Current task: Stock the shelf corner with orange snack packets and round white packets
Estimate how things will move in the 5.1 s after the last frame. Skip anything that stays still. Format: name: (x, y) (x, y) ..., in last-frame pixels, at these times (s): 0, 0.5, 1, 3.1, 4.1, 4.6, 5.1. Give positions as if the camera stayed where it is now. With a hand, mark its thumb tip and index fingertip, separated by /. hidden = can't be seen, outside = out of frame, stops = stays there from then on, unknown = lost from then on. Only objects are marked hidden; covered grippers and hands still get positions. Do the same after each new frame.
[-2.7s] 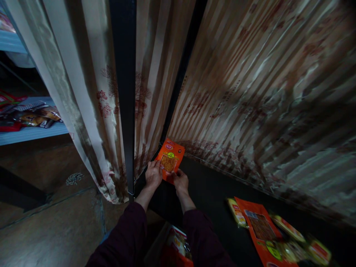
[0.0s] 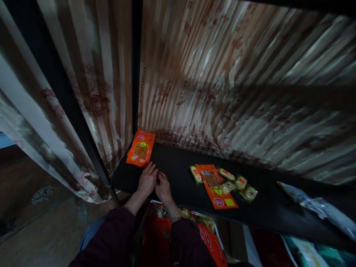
orange snack packet: hidden (180, 254) (181, 253) (190, 248) (196, 239) (198, 238) (193, 232)
left hand: (154, 174)/(158, 170) (159, 221)/(166, 204) outside/(173, 236) outside/(171, 242) (173, 255)/(176, 236) (177, 259)/(184, 241) (186, 258)/(184, 233)
right hand: (158, 181)/(153, 173) (171, 211)/(163, 207) (188, 248)/(191, 233) unknown

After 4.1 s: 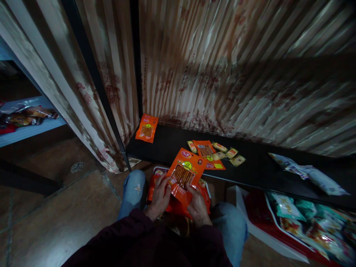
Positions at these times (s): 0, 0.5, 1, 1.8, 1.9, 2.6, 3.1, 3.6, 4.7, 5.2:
orange snack packet: (183, 175) (184, 174) (180, 170) (169, 168) (169, 169) (170, 173) (168, 169) (174, 169) (160, 153) (156, 144)
left hand: (168, 186)/(171, 178) (171, 188)/(176, 179) (176, 185)/(176, 174) (168, 172)/(170, 168) (166, 171)/(170, 168) (163, 165)/(169, 164) (161, 160)/(171, 161) (168, 168)/(176, 166) (152, 164)/(153, 157) (146, 151)/(150, 144)
right hand: (185, 184)/(185, 181) (186, 182)/(185, 180) (182, 182)/(181, 178) (174, 182)/(173, 174) (178, 181)/(177, 173) (181, 176)/(182, 171) (178, 175)/(181, 166) (172, 177)/(174, 167) (163, 162)/(165, 159) (159, 151)/(159, 148)

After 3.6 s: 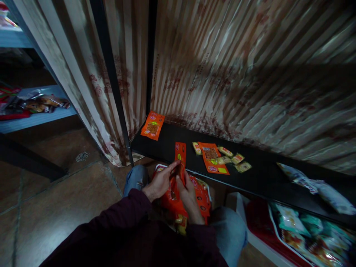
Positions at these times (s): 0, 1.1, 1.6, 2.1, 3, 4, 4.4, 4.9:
orange snack packet: (179, 168) (164, 151) (161, 141) (157, 130) (152, 128) stops
left hand: (173, 166)/(181, 165) (156, 161)/(158, 154) (150, 148)/(155, 141) (148, 136)/(152, 131) (145, 134)/(148, 131) (152, 136)/(151, 130) stops
right hand: (176, 175)/(178, 166) (167, 160)/(170, 157) (164, 149)/(164, 146) unknown

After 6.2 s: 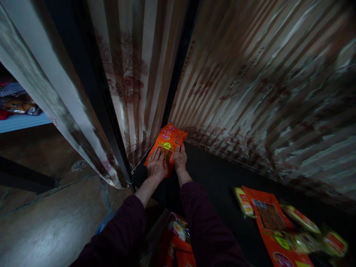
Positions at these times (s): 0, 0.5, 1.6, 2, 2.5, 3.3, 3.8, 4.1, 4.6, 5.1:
orange snack packet: (165, 151) (165, 151) (164, 159) stops
left hand: (164, 162)/(165, 152) (170, 167)/(174, 160) outside outside outside/(193, 257) outside outside outside outside/(193, 251) outside
right hand: (179, 146)/(182, 142) (176, 166)/(178, 157) outside outside outside outside outside outside outside outside

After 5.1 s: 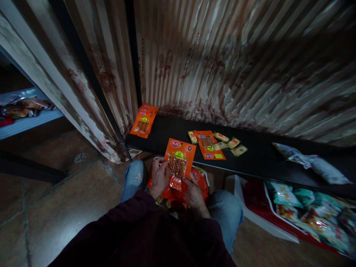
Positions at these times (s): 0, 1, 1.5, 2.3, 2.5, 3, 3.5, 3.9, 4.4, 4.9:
orange snack packet: (177, 165) (170, 159) (167, 162) (172, 166) (172, 165) (172, 167) (177, 162) (177, 165) (175, 162) (167, 154)
left hand: (164, 170)/(171, 162) (173, 169)/(170, 159) (165, 163)/(167, 163) (166, 165)/(172, 167) (166, 165)/(172, 166) (169, 167)/(176, 169) (176, 175)/(176, 164) (174, 175)/(175, 163) (168, 168)/(165, 156) (160, 157)/(157, 148)
right hand: (183, 177)/(185, 171) (168, 178)/(168, 167) (175, 174)/(172, 168) (182, 170)/(181, 170) (183, 170)/(184, 166) (180, 172)/(179, 166) (173, 173)/(175, 164) (181, 177)/(178, 174) (182, 168)/(178, 169) unknown

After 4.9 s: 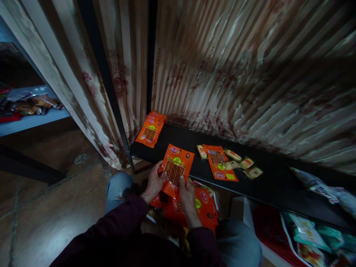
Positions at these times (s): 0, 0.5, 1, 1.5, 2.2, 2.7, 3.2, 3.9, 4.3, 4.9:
orange snack packet: (175, 171) (168, 158) (163, 149) (156, 145) (151, 141) (150, 139) stops
left hand: (167, 173)/(164, 162) (158, 159)/(159, 152) (152, 149)/(154, 143) (146, 145)/(148, 140) (143, 141)/(146, 138) (142, 140)/(145, 135) (143, 139)/(145, 135) (146, 141)/(145, 135) (149, 142)/(148, 136) (149, 143)/(146, 136)

